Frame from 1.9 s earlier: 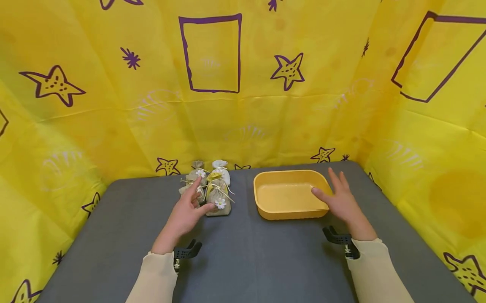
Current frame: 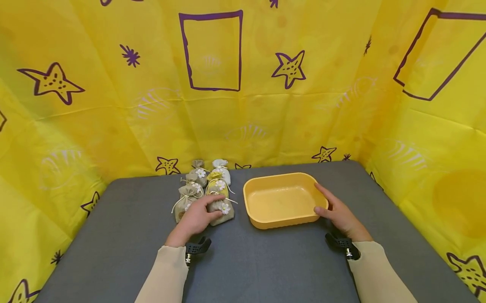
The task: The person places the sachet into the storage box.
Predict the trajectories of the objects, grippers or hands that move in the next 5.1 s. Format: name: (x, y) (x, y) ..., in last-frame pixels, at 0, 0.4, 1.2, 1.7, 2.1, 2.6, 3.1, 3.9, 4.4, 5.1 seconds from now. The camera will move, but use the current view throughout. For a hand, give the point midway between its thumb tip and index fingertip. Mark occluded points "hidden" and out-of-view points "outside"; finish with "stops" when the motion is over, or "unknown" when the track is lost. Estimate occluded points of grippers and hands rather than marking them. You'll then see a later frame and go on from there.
beige burlap sachet with flower: (221, 210) (218, 199) (268, 183) (276, 188) (285, 187) (299, 185) stops
beige burlap sachet with flower: (183, 209) (183, 209) (183, 209) (183, 209) (183, 209) (183, 209) (183, 209) (183, 209) (188, 206) (195, 211)
left hand: (221, 206) (216, 192) (266, 181) (276, 189) (286, 190) (298, 190) (273, 190) (175, 202) (179, 206) (192, 213)

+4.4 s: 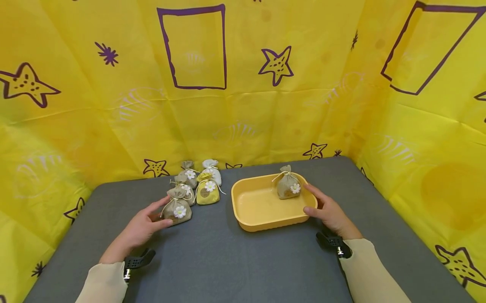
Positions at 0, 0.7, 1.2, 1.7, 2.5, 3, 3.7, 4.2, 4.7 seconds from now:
beige burlap sachet with flower: (177, 210) (184, 214) (189, 220) (217, 204) (285, 204) (285, 204) (298, 203) stops
left hand: (167, 210) (181, 216) (186, 219) (213, 203) (281, 204) (282, 208) (295, 206) (284, 202) (213, 194)

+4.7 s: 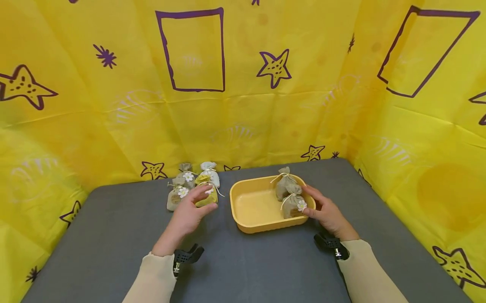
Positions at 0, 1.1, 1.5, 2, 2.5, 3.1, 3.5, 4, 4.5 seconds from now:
beige burlap sachet with flower: (177, 197) (181, 199) (182, 201) (184, 203) (178, 201) (187, 189) (233, 191) (262, 190) (266, 194)
left hand: (212, 197) (174, 201) (176, 201) (179, 202) (172, 199) (179, 188) (226, 192) (259, 190) (260, 193)

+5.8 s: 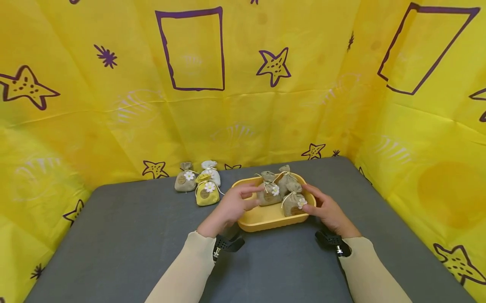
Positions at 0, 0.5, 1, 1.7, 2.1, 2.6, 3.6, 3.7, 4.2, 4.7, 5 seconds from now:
yellow sachet with flower: (207, 192) (207, 192) (207, 192) (206, 194) (209, 198) (210, 201) (215, 188) (221, 184) (254, 187) (249, 194) (246, 195)
left hand: (259, 198) (223, 210) (179, 206) (200, 195) (204, 201) (207, 199) (208, 188) (215, 185) (248, 188) (244, 193) (243, 193)

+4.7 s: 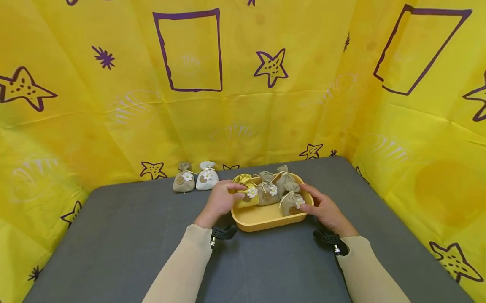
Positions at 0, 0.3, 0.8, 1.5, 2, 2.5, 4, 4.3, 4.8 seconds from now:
beige burlap sachet with flower: (184, 181) (184, 181) (184, 181) (184, 181) (184, 181) (184, 181) (190, 198) (194, 207) (196, 208)
left hand: (242, 193) (241, 193) (241, 191) (197, 199) (157, 202) (163, 184) (186, 195) (192, 205) (194, 207)

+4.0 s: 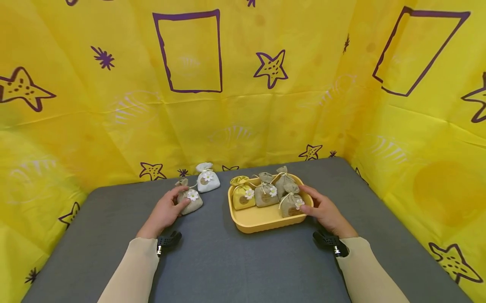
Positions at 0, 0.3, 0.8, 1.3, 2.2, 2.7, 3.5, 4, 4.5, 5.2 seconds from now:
beige burlap sachet with flower: (189, 199) (194, 208) (196, 209) (193, 197) (229, 189) (257, 198) (275, 207) (275, 208) (270, 208) (269, 208)
left hand: (186, 196) (191, 206) (193, 208) (189, 195) (227, 187) (254, 198) (275, 207) (275, 208) (265, 206) (195, 198)

